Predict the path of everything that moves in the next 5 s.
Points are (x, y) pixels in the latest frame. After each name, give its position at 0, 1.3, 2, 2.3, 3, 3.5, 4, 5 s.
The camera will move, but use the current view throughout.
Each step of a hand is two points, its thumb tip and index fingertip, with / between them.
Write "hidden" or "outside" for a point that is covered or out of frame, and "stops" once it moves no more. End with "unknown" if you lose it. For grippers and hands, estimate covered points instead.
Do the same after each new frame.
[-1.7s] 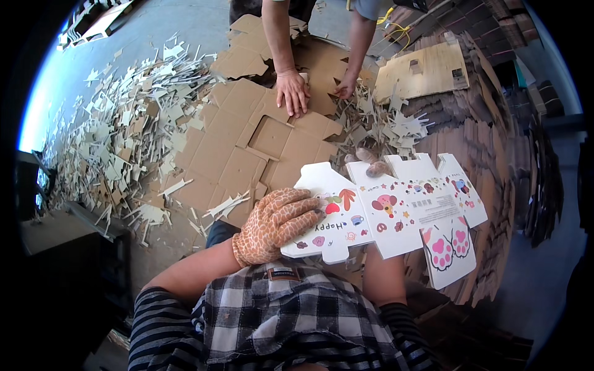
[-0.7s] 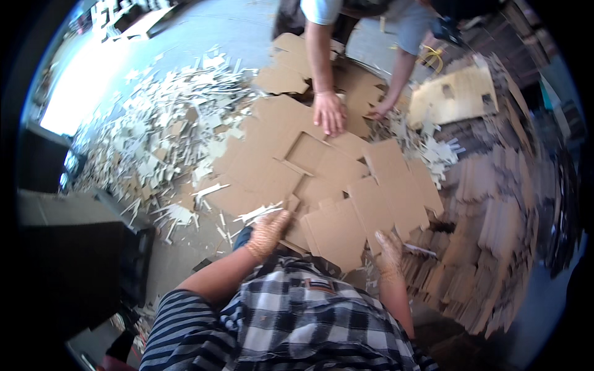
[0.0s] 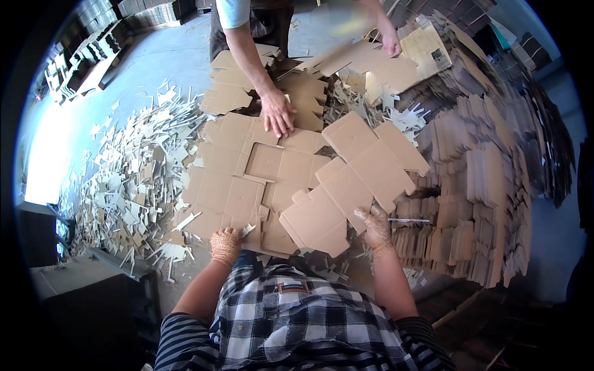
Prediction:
bunch of die-cut box blanks with cartoon print: (353, 185) (327, 174) (321, 163) (313, 146) (237, 75) stops
left hand: (241, 241)/(239, 232) (251, 207)/(250, 189) (241, 187)/(247, 190) (228, 165)/(235, 168) (235, 167)/(234, 150) (248, 158)/(245, 144) (256, 144)/(253, 128) (260, 148)/(253, 129)
right hand: (356, 212)/(354, 206) (317, 209)/(314, 198) (288, 209)/(291, 188) (287, 177)/(289, 164) (313, 191)/(330, 183) (313, 169)/(330, 163) (311, 158)/(322, 155) (299, 162)/(313, 163)

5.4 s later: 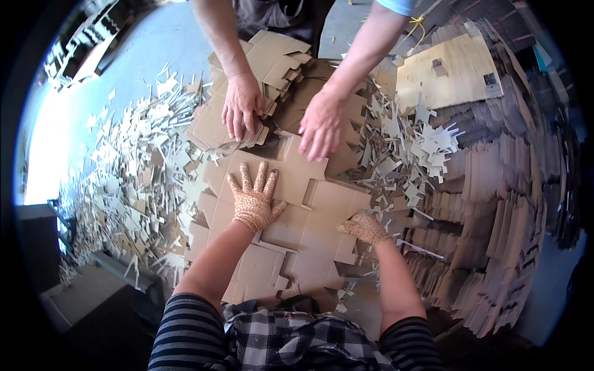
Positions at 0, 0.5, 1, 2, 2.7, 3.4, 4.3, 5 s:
bunch of brown die-cut box blanks: (317, 234) (323, 226) (331, 221) (327, 235) (417, 320) (334, 330) (226, 257) (270, 252)
left hand: (286, 201)/(277, 170) (307, 165)/(298, 143) (308, 155)/(297, 138) (254, 217)/(247, 194) (350, 303)/(345, 255) (246, 312)/(256, 286) (178, 224)/(197, 220) (217, 263)/(208, 240)
right hand: (339, 230)/(345, 220) (337, 236)/(347, 231) (342, 237)/(349, 229) (360, 251)/(364, 238) (426, 328)/(442, 305) (375, 328)/(387, 306) (277, 289)/(281, 275) (315, 293)/(323, 281)

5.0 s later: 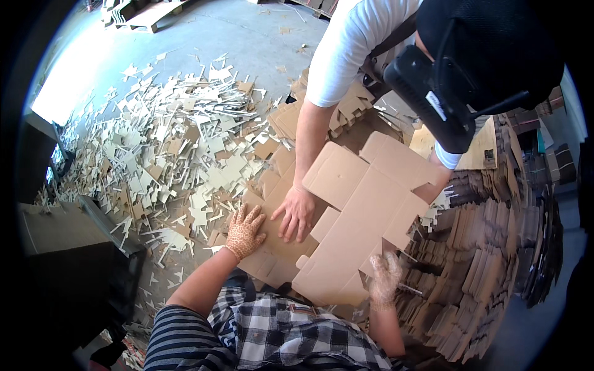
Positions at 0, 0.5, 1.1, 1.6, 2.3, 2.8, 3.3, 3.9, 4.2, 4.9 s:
bunch of brown die-cut box blanks: (364, 213) (374, 177) (369, 148) (368, 135) (281, 120) (315, 102) stops
right hand: (372, 257)/(378, 249) (388, 198)/(391, 197) (374, 163)/(377, 161) (376, 143)/(380, 142) (327, 132)/(336, 133) (388, 274)/(384, 274) (341, 281)/(339, 275) (338, 284)/(339, 276) (338, 282)/(337, 277) (355, 281)/(355, 281)

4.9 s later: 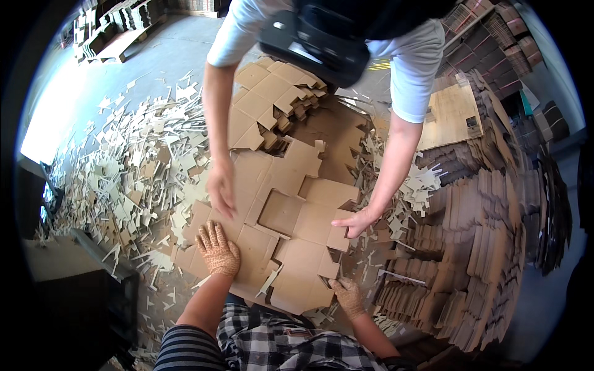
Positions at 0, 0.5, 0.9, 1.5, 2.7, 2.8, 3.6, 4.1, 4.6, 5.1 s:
left hand: (232, 243)/(217, 224) (232, 243)/(218, 224) (236, 243)/(223, 225) (247, 252)/(242, 231) (250, 246)/(235, 226) stops
right hand: (331, 283)/(334, 283) (318, 289)/(318, 285) (317, 293)/(320, 282) (315, 293)/(321, 289) (326, 279)/(336, 264) (325, 277)/(336, 262) (325, 254)/(322, 247) (330, 258)/(324, 256) (324, 270)/(326, 263) (326, 266)/(324, 255)

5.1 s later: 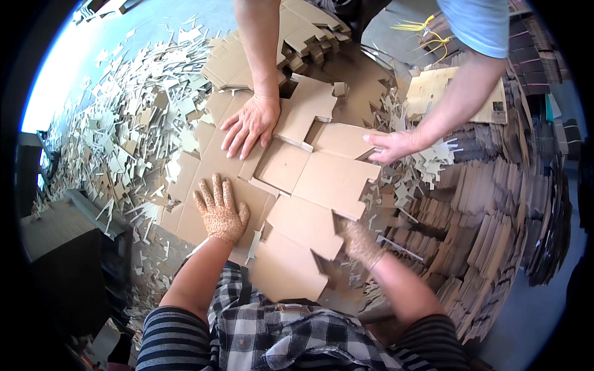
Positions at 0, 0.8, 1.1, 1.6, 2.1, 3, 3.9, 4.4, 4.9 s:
left hand: (241, 206)/(224, 181) (238, 204)/(221, 179) (236, 204)/(219, 180) (238, 206)/(221, 182) (235, 203)/(215, 182) (231, 208)/(216, 183) (240, 211)/(224, 185) (241, 208)/(226, 182) (257, 191)/(254, 167)
right hand: (328, 235)/(326, 221) (323, 235)/(324, 219) (328, 236)/(331, 217) (329, 234)/(328, 224) (336, 217)/(336, 205) (355, 147)/(344, 146) (371, 151)/(359, 152) (353, 160)/(358, 154) (353, 160)/(343, 169)

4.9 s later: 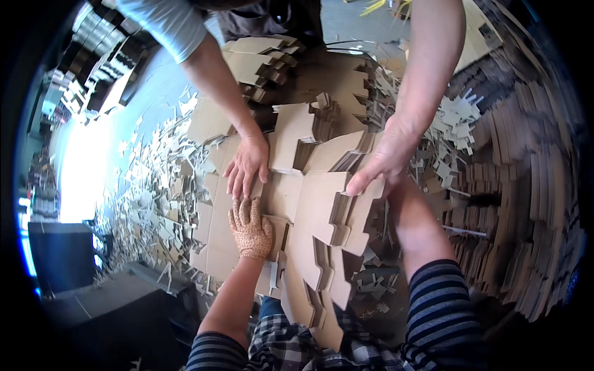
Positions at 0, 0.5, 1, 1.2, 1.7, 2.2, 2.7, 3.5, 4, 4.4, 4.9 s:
thick bunch of brown die-cut box blanks: (317, 221) (317, 221) (317, 221) (317, 221) (317, 221) (317, 221) (355, 210) (355, 213) (344, 222) (345, 224) (335, 219)
left hand: (265, 220)/(255, 199) (263, 219)/(254, 199) (255, 221)/(244, 204) (261, 224)/(250, 204) (277, 237)/(259, 211) (279, 236)/(265, 212) (276, 235)/(261, 210) (276, 235)/(260, 211) (280, 232)/(264, 208) (286, 221)/(267, 197) (286, 220)/(267, 195)
right hand: (345, 158)/(341, 171) (351, 183)/(344, 162) (353, 166)/(362, 149) (367, 229)/(375, 209) (354, 256)/(369, 236) (335, 216)/(335, 204) (382, 195)/(388, 191) (387, 160)/(387, 163) (344, 191)/(369, 179) (343, 192)/(368, 180) (332, 194)/(361, 177)

